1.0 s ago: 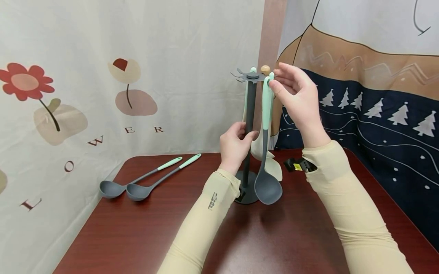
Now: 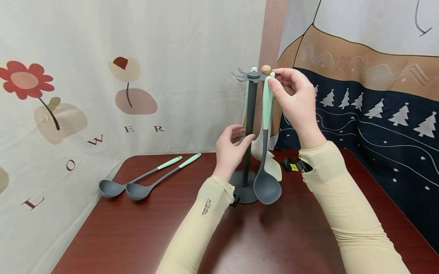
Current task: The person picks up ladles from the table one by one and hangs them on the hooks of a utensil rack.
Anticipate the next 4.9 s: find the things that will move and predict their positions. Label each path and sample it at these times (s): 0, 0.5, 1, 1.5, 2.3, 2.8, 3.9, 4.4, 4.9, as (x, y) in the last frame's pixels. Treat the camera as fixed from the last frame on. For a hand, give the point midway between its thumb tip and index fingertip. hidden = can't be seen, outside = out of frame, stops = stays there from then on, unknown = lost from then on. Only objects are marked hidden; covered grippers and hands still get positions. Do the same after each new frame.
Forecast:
left hand: (242, 130) (225, 136) (213, 143) (206, 147) (194, 152) (187, 157) (171, 167) (161, 176) (159, 175)

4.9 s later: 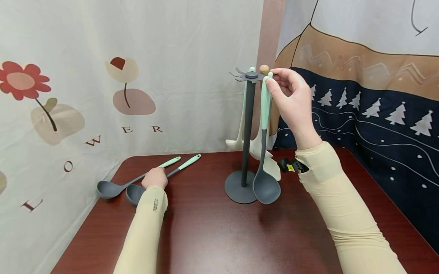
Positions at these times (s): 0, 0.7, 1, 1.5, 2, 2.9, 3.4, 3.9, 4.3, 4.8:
gray ladle with mint green handle: (165, 177) (179, 167) (185, 162) (194, 154) (202, 143) (210, 127) (217, 123) (221, 124) (225, 127) (229, 128)
left hand: (158, 176) (172, 170) (178, 166) (187, 158) (195, 149) (205, 137) (212, 135) (216, 136) (219, 138) (223, 139)

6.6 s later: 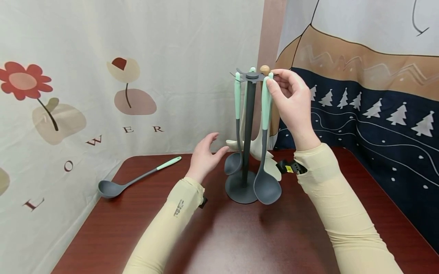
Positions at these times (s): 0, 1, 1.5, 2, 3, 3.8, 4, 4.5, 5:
left hand: (217, 141) (208, 145) (201, 149) (193, 151) (167, 159) (153, 165) (149, 168) (146, 175) (142, 179)

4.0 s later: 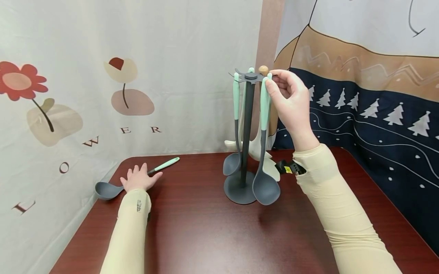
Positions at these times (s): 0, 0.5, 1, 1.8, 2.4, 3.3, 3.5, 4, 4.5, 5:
gray ladle with mint green handle: (137, 179) (137, 179) (138, 179) (152, 175) (173, 166) (192, 155) (196, 151) (204, 141) (218, 135) (228, 135)
left hand: (147, 169) (143, 176) (139, 181) (148, 176) (167, 168) (186, 160) (190, 157) (200, 148) (214, 144) (224, 144)

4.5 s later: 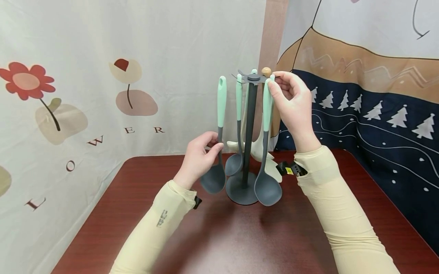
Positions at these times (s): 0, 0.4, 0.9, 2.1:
gray ladle with mint green handle: (220, 135) (231, 135) (236, 137) hidden
left hand: (216, 144) (226, 145) (232, 146) unknown

